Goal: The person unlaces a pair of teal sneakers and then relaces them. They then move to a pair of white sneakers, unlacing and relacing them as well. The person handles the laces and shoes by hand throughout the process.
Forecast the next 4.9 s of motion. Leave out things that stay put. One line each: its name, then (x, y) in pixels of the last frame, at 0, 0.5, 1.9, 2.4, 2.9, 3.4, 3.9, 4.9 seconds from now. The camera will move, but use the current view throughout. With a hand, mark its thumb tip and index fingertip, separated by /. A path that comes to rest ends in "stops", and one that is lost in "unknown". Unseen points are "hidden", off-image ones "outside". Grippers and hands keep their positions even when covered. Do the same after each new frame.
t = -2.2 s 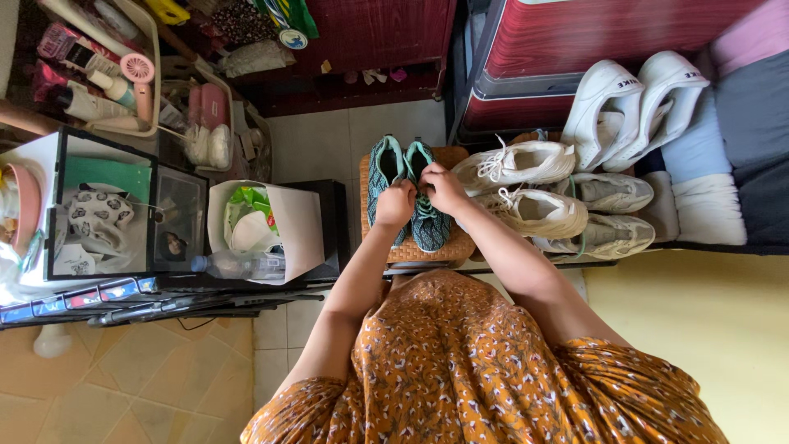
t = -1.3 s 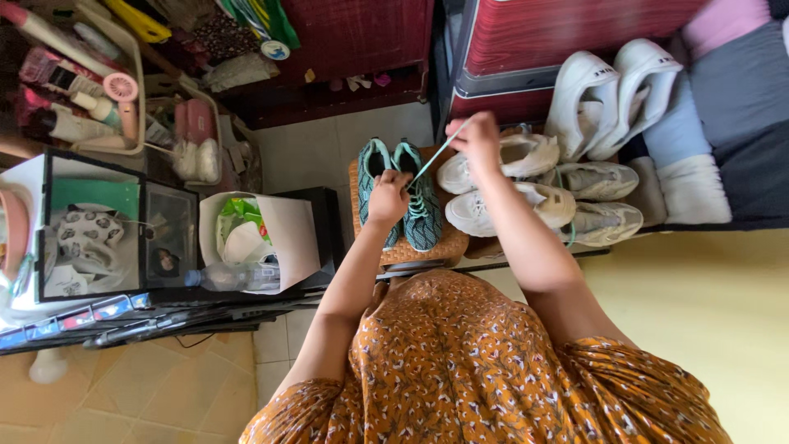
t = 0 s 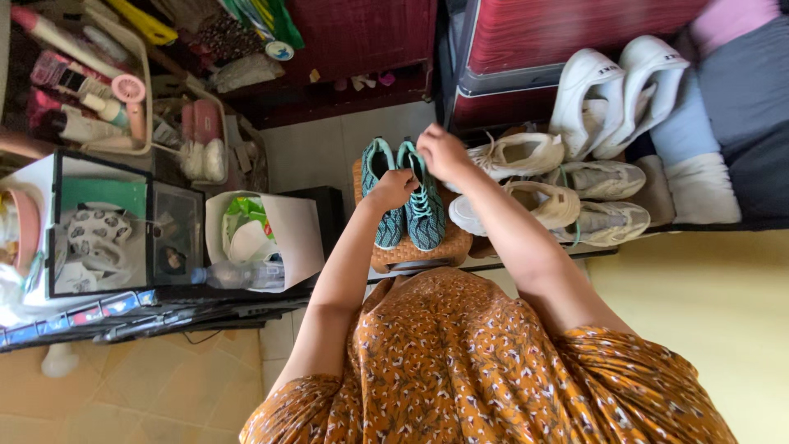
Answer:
left hand: (417, 184)/(410, 182) (411, 181)/(409, 167) (412, 193)/(409, 183) (396, 192)/(398, 190) (412, 204)/(407, 200) (421, 188)/(422, 189) (415, 177)/(417, 178) (422, 193)/(416, 185)
right hand: (425, 155)/(422, 153) (412, 195)/(415, 182) (426, 186)/(431, 184) (482, 165)/(478, 157) (426, 197)/(427, 186) (433, 170)/(432, 178) (429, 173)/(426, 179) (426, 183)/(422, 177)

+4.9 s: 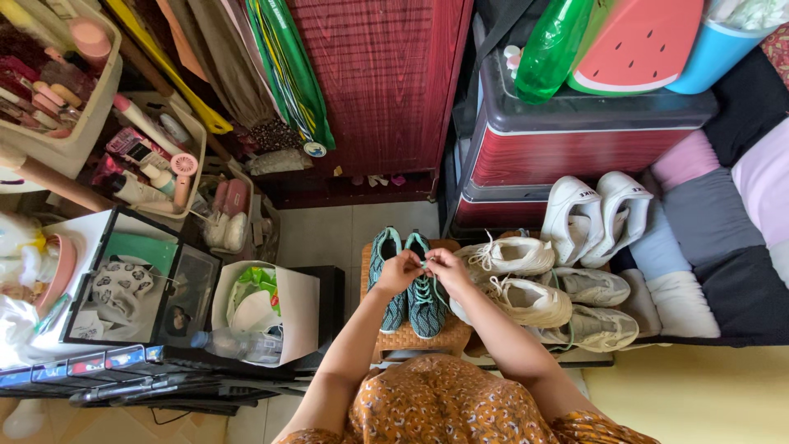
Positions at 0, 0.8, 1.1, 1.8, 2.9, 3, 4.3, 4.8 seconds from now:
left hand: (421, 270)/(416, 262) (417, 264)/(417, 259) (407, 264)/(408, 263) (399, 260)/(399, 260) (388, 260)/(387, 258) (388, 270)/(384, 260) (437, 289)/(406, 251) (440, 288)/(413, 251)
right hand: (426, 261)/(423, 256) (426, 267)/(428, 262) (430, 266)/(431, 265) (437, 257)/(442, 256) (445, 279)/(442, 276) (446, 275)/(442, 271) (414, 256)/(416, 261) (417, 265)/(422, 269)

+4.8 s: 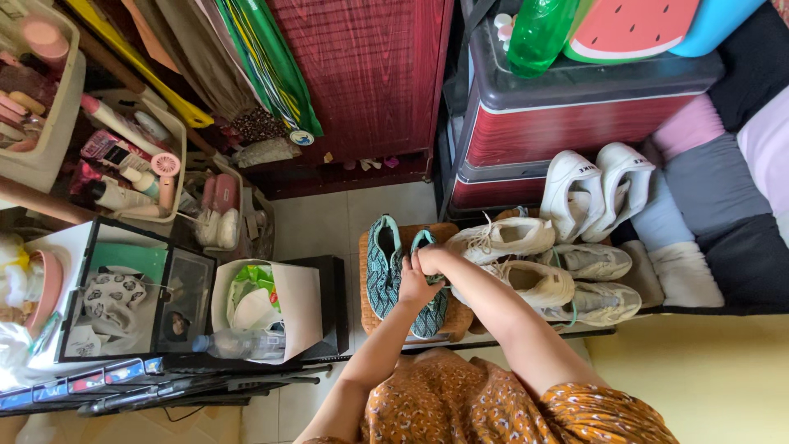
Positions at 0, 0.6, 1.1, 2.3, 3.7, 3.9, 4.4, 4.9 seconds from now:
teal patterned sneaker: (428, 286) (426, 273) (425, 276) (423, 259) (443, 259) stops
teal shoelace: (573, 311) (573, 311) (573, 311) (573, 311) (573, 311) (573, 311) (581, 321) (581, 285)
left hand: (442, 285)/(412, 248) (441, 284)/(407, 244) (419, 277)/(403, 257) (408, 251)/(405, 236) (380, 273)/(391, 261) (427, 255)/(434, 230) (565, 286)/(582, 266) (574, 272)/(562, 278)
right hand: (417, 262)/(423, 265) (421, 257)/(425, 257) (429, 252)/(423, 249) (428, 229)/(425, 227) (423, 276)/(419, 272) (452, 270)/(448, 264) (595, 289)/(594, 287) (572, 275)/(575, 277)

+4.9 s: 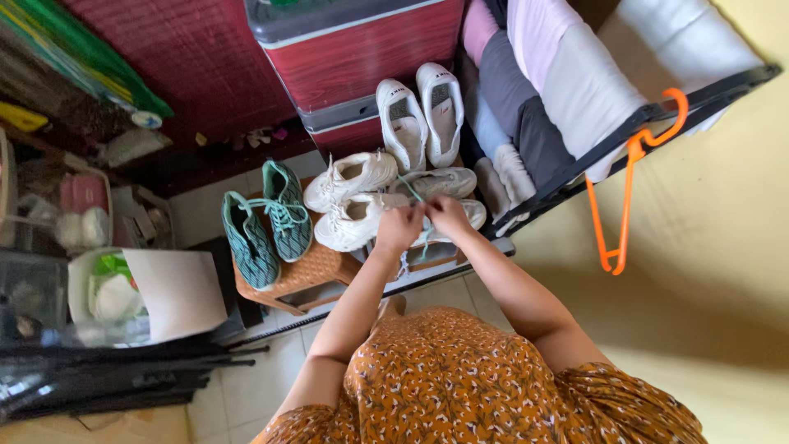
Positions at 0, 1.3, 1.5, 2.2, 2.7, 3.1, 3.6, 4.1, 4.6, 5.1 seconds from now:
teal patterned sneaker: (249, 242) (249, 242) (249, 242) (271, 240) (280, 237) (274, 237) (269, 236) (282, 229) stops
teal shoelace: (423, 216) (333, 299) (338, 290) (340, 287) (330, 291) (322, 294) (316, 290) (285, 298) (307, 295) (314, 294)
left hand: (419, 206)/(413, 214) (300, 257)/(300, 248) (330, 281)/(329, 273) (285, 259)/(287, 258) (298, 258)/(297, 251) (297, 259)/(296, 251) (280, 260)/(274, 256) (292, 256)/(292, 256) (284, 260)/(283, 261) (284, 262)/(281, 262)
right hand: (424, 210)/(429, 212) (325, 272)/(320, 282) (315, 247)/(312, 257) (301, 250)/(301, 249) (312, 254)/(311, 249) (292, 257)/(288, 248) (287, 257)/(285, 255) (251, 252)/(253, 252) (281, 261)/(282, 260) (294, 262)/(288, 256)

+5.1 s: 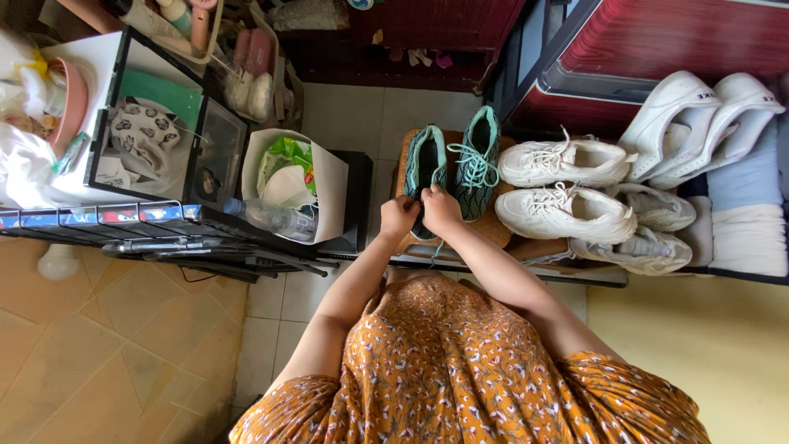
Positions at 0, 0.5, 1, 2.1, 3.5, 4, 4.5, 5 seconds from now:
teal patterned sneaker: (425, 176) (424, 176) (430, 180) (433, 190) (419, 181) (419, 181) (429, 166) (433, 196)
teal shoelace: (438, 249) (437, 247) (402, 196) (402, 215) (411, 233) (411, 233) (420, 223) (434, 229)
left hand: (418, 204)/(412, 203) (417, 205)/(412, 203) (367, 178)/(363, 178) (372, 218)/(364, 212) (392, 266)/(376, 256) (396, 200)/(393, 193) (421, 193)/(409, 187) (417, 200)/(408, 199)
right hand: (430, 209)/(427, 200) (427, 204)/(424, 201) (422, 217)/(432, 189) (432, 219)/(436, 200) (445, 243)/(444, 242) (439, 198)/(440, 194) (430, 199)/(440, 196) (438, 197)/(441, 194)

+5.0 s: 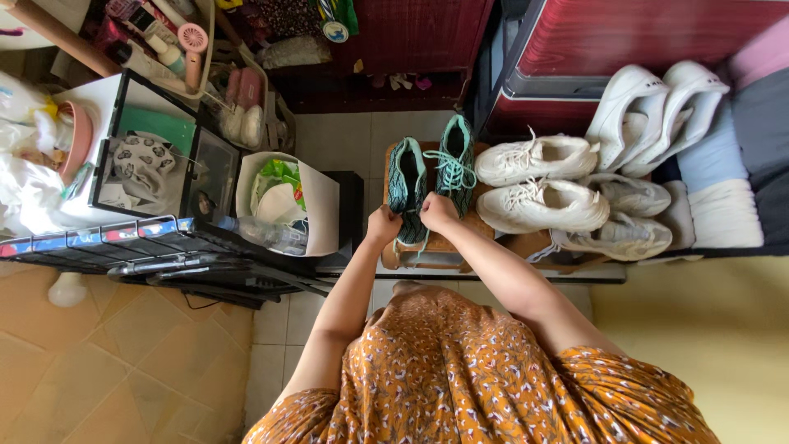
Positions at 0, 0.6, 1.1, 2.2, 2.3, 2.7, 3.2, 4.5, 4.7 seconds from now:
teal patterned sneaker: (408, 190) (408, 190) (408, 190) (408, 190) (408, 190) (408, 190) (408, 190) (413, 208) (412, 211)
teal shoelace: (417, 244) (427, 264) (423, 289) (434, 287) (440, 280) (448, 277) (448, 280) (415, 236) (415, 241)
left hand: (402, 216)/(394, 216) (407, 275)/(414, 274) (416, 320)/(419, 323) (414, 326)/(414, 329) (406, 314)/(403, 316) (378, 255)/(379, 258) (395, 219)/(393, 212) (395, 221)/(397, 226) (404, 236)/(401, 232)
right hand: (422, 211)/(425, 208) (428, 275)/(428, 278) (427, 321)/(425, 319) (433, 308)/(433, 295) (442, 294)/(443, 283) (466, 236)/(470, 226) (454, 184)/(447, 178) (419, 222)/(415, 221) (423, 224)/(419, 222)

